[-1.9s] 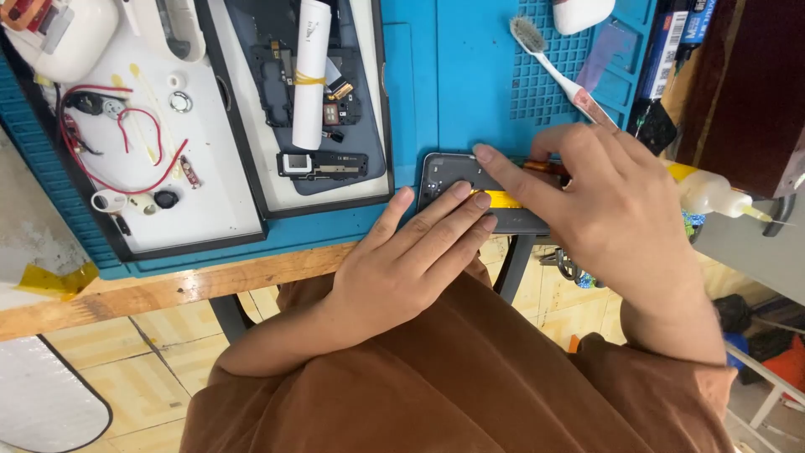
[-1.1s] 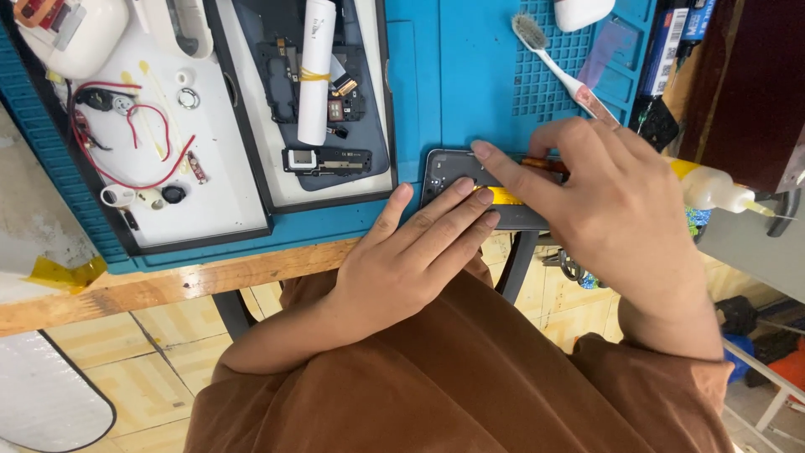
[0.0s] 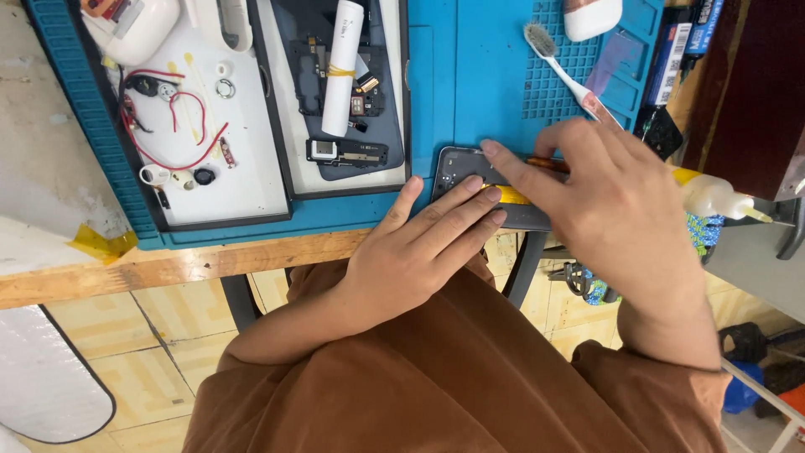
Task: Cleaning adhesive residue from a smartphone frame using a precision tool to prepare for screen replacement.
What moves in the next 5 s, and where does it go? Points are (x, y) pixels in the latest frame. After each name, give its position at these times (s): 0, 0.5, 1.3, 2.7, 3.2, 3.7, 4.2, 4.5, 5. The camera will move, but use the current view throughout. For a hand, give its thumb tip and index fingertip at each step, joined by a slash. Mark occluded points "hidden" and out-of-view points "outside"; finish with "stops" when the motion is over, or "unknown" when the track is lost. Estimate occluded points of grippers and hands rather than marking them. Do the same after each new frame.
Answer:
dark smartphone frame with yellow strip: (519, 193) (517, 192) (512, 197) (534, 200) (518, 224) (526, 218) (492, 187) (492, 187) (501, 168)
orange-handled precision knife: (548, 164) (541, 160) (524, 157) (544, 234) (537, 252) (546, 258) (532, 210) (618, 178) hidden
left hand: (468, 227)/(502, 212) (471, 226)/(501, 210) (473, 225)/(502, 210) (464, 139)/(456, 146) (448, 165)/(447, 174) (359, 290)/(343, 306) (32, 348)/outside (367, 332)/(371, 309) (483, 244)/(507, 224)
right hand: (524, 154)/(495, 138) (519, 152)/(486, 141) (490, 149)/(466, 136) (510, 217)/(531, 162) (479, 231)/(521, 171) (485, 229)/(552, 170) (493, 194)/(533, 134) (587, 177)/(615, 148) (548, 163)/(557, 108)

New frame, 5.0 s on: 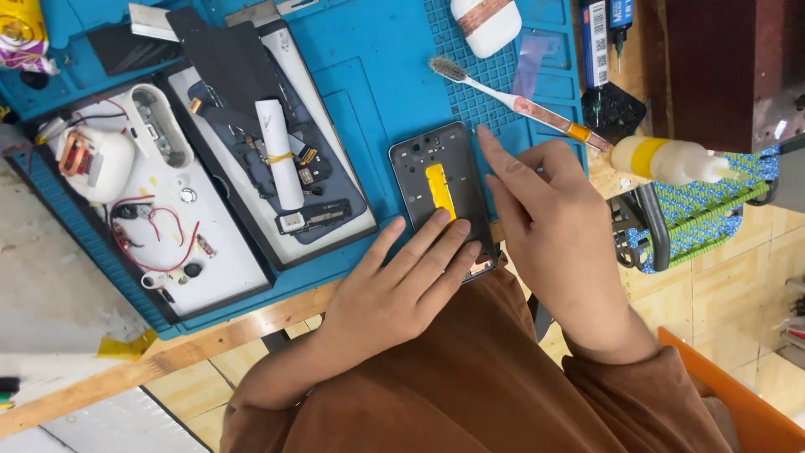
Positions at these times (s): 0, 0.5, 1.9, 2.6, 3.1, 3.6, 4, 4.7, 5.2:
orange-handled precision knife: hidden hidden (529, 131) (522, 161) (523, 156) (525, 141) (523, 133) stops
left hand: (453, 271)/(472, 246) (457, 265)/(479, 240) (441, 266)/(472, 242) stops
right hand: (497, 178)/(484, 129) (485, 172)/(473, 121) (529, 116)/(470, 108) (535, 160)/(478, 119) (547, 151)/(477, 117) (518, 122)/(474, 111) (517, 117)/(464, 109) (525, 117)/(469, 112) (550, 118)/(459, 101)

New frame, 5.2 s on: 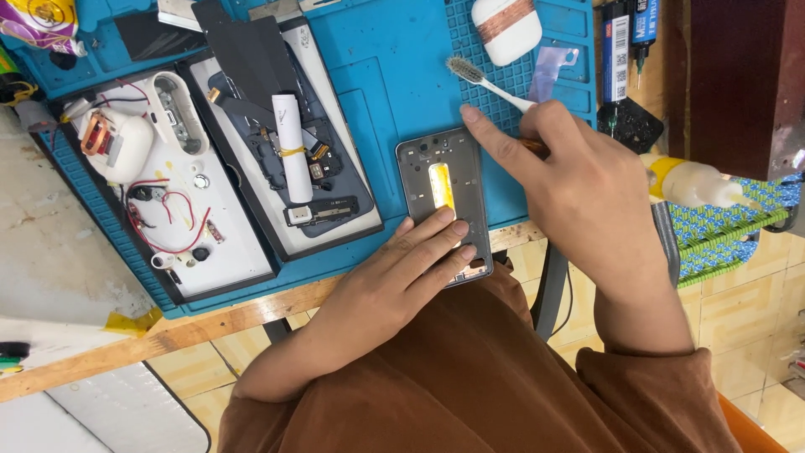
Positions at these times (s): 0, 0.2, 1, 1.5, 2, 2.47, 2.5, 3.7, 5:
dark smartphone frame with yellow strip: (444, 208) (444, 208) (441, 204) (441, 204) (441, 204) (436, 194) (435, 195) (438, 225) (440, 226)
orange-handled precision knife: (533, 146) (533, 141) (516, 242) (451, 342) (564, 329) (640, 313) (645, 324) (587, 280) (592, 270)
left hand: (439, 266)/(470, 249) (437, 267)/(470, 250) (469, 305)/(471, 267) (436, 360)/(434, 352) (157, 423)/(75, 396) (521, 245)/(434, 225) (517, 236)/(437, 220) (466, 247)/(476, 214) (463, 247)/(477, 217)
right hand: (561, 131)/(470, 108) (555, 128)/(469, 114) (513, 253)/(486, 210) (462, 348)/(435, 332) (565, 304)/(543, 312) (631, 309)/(592, 269) (632, 319)/(592, 273) (539, 245)/(535, 225) (553, 242)/(539, 222)

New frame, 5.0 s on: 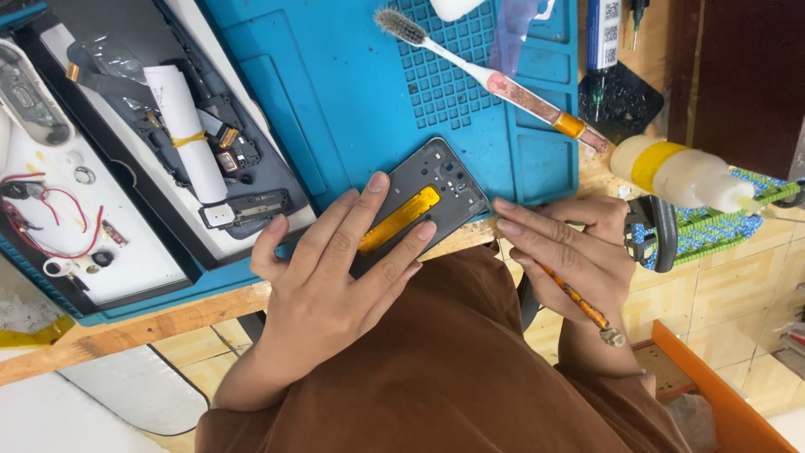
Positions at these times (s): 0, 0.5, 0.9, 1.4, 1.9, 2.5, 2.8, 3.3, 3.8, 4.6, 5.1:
orange-handled precision knife: (561, 284) (563, 286) (565, 291) (551, 301) (560, 304) (566, 291) (563, 291) (566, 298) (564, 295) (554, 284) (555, 280)
right hand: (518, 249)/(502, 224) (507, 241)/(500, 218) (510, 249)/(499, 223) (498, 259)/(492, 235) (498, 257)/(493, 236) (502, 236)/(495, 214) (504, 239)/(493, 216) (507, 242)/(493, 222) (502, 242)/(492, 223) (491, 224)/(487, 209) (493, 228)/(486, 208)

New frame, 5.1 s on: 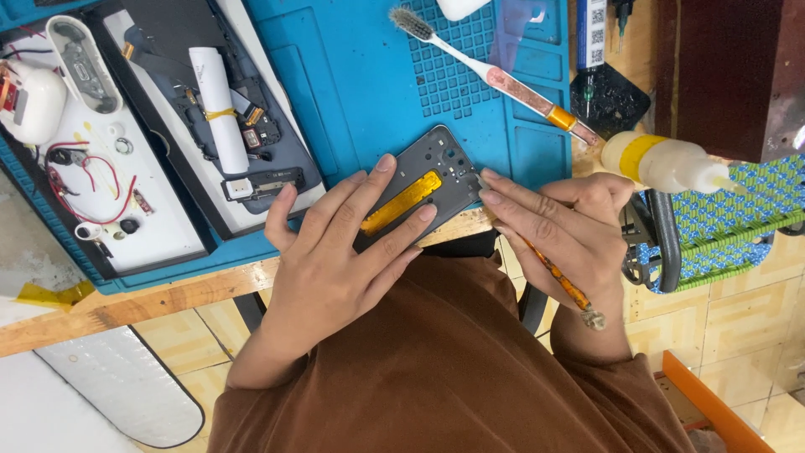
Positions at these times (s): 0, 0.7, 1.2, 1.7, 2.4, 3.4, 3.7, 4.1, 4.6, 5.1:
dark smartphone frame with yellow strip: (398, 206) (433, 213) (421, 226) (417, 222) (404, 195) stops
orange-handled precision knife: (546, 262) (552, 266) (567, 260) (553, 261) (546, 255) (546, 247) (543, 246) (544, 245) (546, 243) (538, 246)
left hand: (413, 239)/(428, 205) (472, 170)/(499, 147) (484, 152)/(471, 171) (475, 140)/(466, 157) (434, 197)/(418, 203) stops
right hand: (489, 213)/(483, 194) (492, 230)/(486, 194) (521, 233)/(503, 197) (500, 226)/(487, 199) (495, 206)/(481, 191) (498, 208)/(488, 191) (495, 204)/(482, 189) (490, 205)/(481, 184) (490, 203)/(480, 183) (484, 202)/(475, 184)

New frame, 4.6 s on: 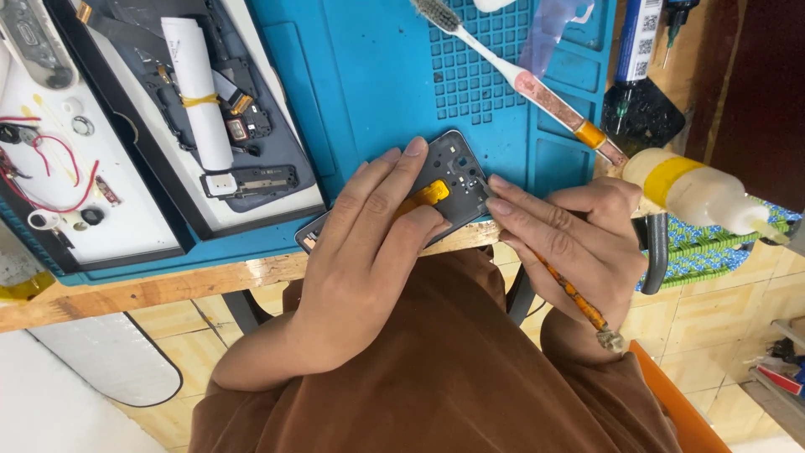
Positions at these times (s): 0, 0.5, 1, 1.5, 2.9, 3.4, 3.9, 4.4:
dark smartphone frame with yellow strip: (404, 205) (403, 205) (404, 205) (404, 204) (404, 212) (423, 230) (413, 238) (418, 241)
left hand: (446, 216)/(429, 218) (443, 218)/(430, 219) (446, 218)/(430, 220) (446, 219)/(430, 219) (434, 218)/(417, 225) (482, 164)/(492, 171) (473, 148)/(469, 181) (461, 143)/(468, 179)
right hand: (502, 226)/(493, 203) (495, 222)/(488, 203) (495, 218)/(489, 200) (502, 224)/(504, 205) (502, 231)/(494, 205) (503, 230)/(498, 203) (506, 242)/(505, 202) (502, 236)/(500, 205)

